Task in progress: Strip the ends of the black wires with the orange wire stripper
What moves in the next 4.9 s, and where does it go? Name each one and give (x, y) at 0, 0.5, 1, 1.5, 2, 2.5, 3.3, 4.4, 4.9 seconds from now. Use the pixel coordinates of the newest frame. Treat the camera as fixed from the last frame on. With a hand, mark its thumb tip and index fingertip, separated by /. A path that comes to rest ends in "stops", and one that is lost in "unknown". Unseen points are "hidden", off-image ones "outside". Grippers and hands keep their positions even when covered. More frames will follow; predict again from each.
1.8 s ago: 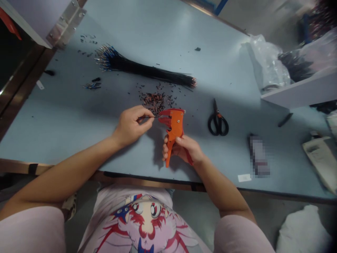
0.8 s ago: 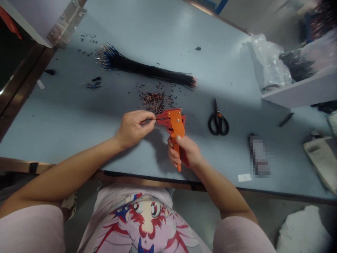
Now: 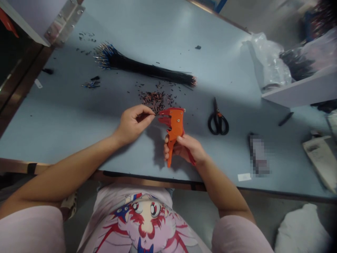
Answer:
orange wire stripper: (175, 127) (175, 129) (179, 127) (176, 128) (177, 130) (175, 132) (192, 120) (172, 118) (179, 115)
short black wire piece: (154, 115) (156, 118) (155, 117) (155, 117) (155, 118) (154, 120) (149, 111) (141, 107) (143, 103)
left hand: (153, 116)/(153, 116) (155, 119)/(155, 120) (154, 118)/(155, 119) (154, 118)/(156, 119) (154, 120)/(156, 121) (154, 121)/(155, 123) (150, 111)/(150, 112) (145, 107)/(143, 109) (146, 103)/(146, 102)
right hand: (177, 137)/(167, 142) (177, 139)/(166, 143) (180, 139)/(169, 142) (180, 143)/(168, 141) (177, 142)/(168, 145) (173, 142)/(168, 149) (193, 121)/(185, 129) (175, 129)/(161, 126) (175, 130)/(166, 125)

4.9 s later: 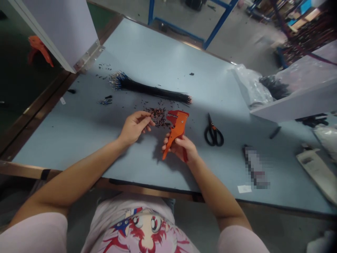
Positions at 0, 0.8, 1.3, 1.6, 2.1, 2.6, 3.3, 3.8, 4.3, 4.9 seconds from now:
orange wire stripper: (179, 127) (175, 134) (174, 135) (174, 136) (173, 136) (173, 135) (192, 125) (175, 130) (174, 132) (172, 135)
short black wire piece: (148, 117) (154, 123) (152, 126) (152, 126) (152, 126) (152, 126) (146, 121) (151, 121) (159, 130) (160, 135)
left hand: (152, 117)/(151, 116) (152, 124)/(157, 122) (154, 126)/(157, 126) (154, 126)/(156, 127) (153, 126)/(154, 129) (153, 126)/(154, 130) (151, 120)/(151, 123) (154, 121)/(154, 123) (161, 132)/(161, 132) (165, 136)/(167, 136)
right hand: (175, 140)/(168, 136) (172, 148)/(164, 146) (172, 148)/(164, 149) (172, 146)/(166, 150) (169, 144)/(166, 152) (170, 144)/(166, 153) (188, 128)/(182, 137) (177, 138)/(168, 141) (174, 143)/(166, 142) (173, 145)/(165, 148)

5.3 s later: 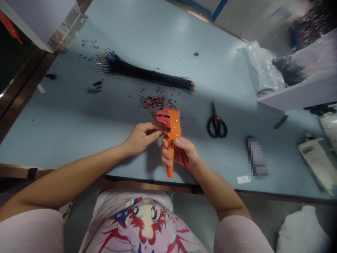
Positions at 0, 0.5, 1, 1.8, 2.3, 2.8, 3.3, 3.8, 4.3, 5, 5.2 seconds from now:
orange wire stripper: (173, 129) (173, 130) (171, 129) (176, 123) (190, 117) (194, 117) (193, 117) (193, 118) (203, 112) (178, 129) (175, 132)
short black wire piece: (159, 130) (159, 131) (159, 131) (158, 130) (157, 139) (159, 130) (137, 105) (141, 103) (134, 97) (154, 118) (155, 118)
left hand: (165, 132)/(167, 132) (165, 134)/(167, 134) (166, 133)/(167, 133) (160, 132)/(158, 135) (160, 143)/(157, 146) (161, 132)/(159, 136) (135, 106)/(135, 108) (142, 109)/(141, 112) (137, 98)/(139, 97) (151, 118)/(151, 120) (151, 120)/(152, 123)
right hand: (174, 139)/(166, 145) (173, 139)/(168, 146) (172, 135)/(168, 146) (177, 121)/(169, 130) (194, 115)/(187, 116) (196, 115)/(191, 116) (194, 115)/(190, 115) (193, 116)/(189, 116) (192, 119)/(187, 113) (175, 141)/(167, 141) (172, 145)/(165, 144)

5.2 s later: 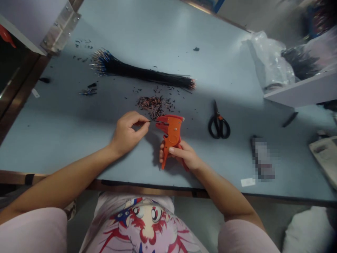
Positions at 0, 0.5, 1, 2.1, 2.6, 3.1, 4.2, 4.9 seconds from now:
right hand: (169, 149)/(162, 147) (169, 146)/(163, 148) (168, 143)/(168, 152) (174, 141)/(166, 151) (175, 147)/(163, 149) (173, 148)/(162, 150) (172, 146)/(165, 153) (174, 141)/(169, 153)

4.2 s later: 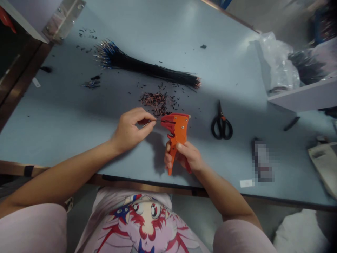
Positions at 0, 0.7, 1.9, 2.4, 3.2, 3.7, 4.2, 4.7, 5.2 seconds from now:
short black wire piece: (155, 121) (154, 122) (155, 122) (156, 122) (155, 123) (150, 112) (156, 122) stops
left hand: (154, 121)/(154, 123) (152, 123)/(154, 126) (155, 122)/(155, 124) (154, 123)/(155, 125) (154, 123)/(155, 127) (149, 113)/(150, 113) (155, 122)/(155, 124) stops
right hand: (176, 144)/(168, 150) (178, 139)/(172, 151) (175, 144)/(164, 149) (174, 145)/(166, 150) (176, 142)/(172, 154) (182, 135)/(173, 141) (177, 145)/(166, 148) (174, 146)/(166, 153) (176, 141)/(173, 153)

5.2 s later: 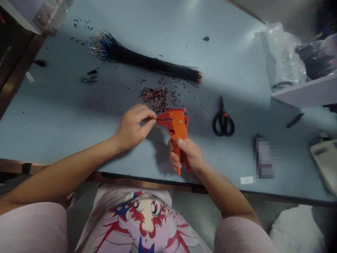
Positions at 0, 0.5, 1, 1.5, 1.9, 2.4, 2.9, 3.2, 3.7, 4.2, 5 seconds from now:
orange wire stripper: (179, 130) (204, 116) (179, 126) (180, 129) (178, 133) (178, 133) (182, 127) (182, 123) stops
short black wire piece: (155, 119) (136, 94) (149, 105) (164, 126) (165, 132) (165, 134) (165, 128) (153, 113) (131, 95) stops
left hand: (154, 118)/(155, 122) (140, 102)/(142, 103) (150, 106)/(152, 102) (165, 128)/(164, 127) (168, 135)/(168, 132) (169, 137)/(169, 134) (167, 131)/(165, 130) (153, 114)/(153, 113) (133, 92)/(128, 85) (133, 153)/(128, 146) (139, 133)/(138, 133)
right hand: (177, 138)/(174, 150) (196, 123)/(187, 132) (180, 134)/(169, 137) (181, 138)/(170, 143) (180, 142)/(171, 148) (179, 142)/(172, 151) (183, 128)/(176, 140) (188, 123)/(175, 130) (188, 122)/(176, 129) (186, 122)/(175, 130) (184, 123)/(174, 130)

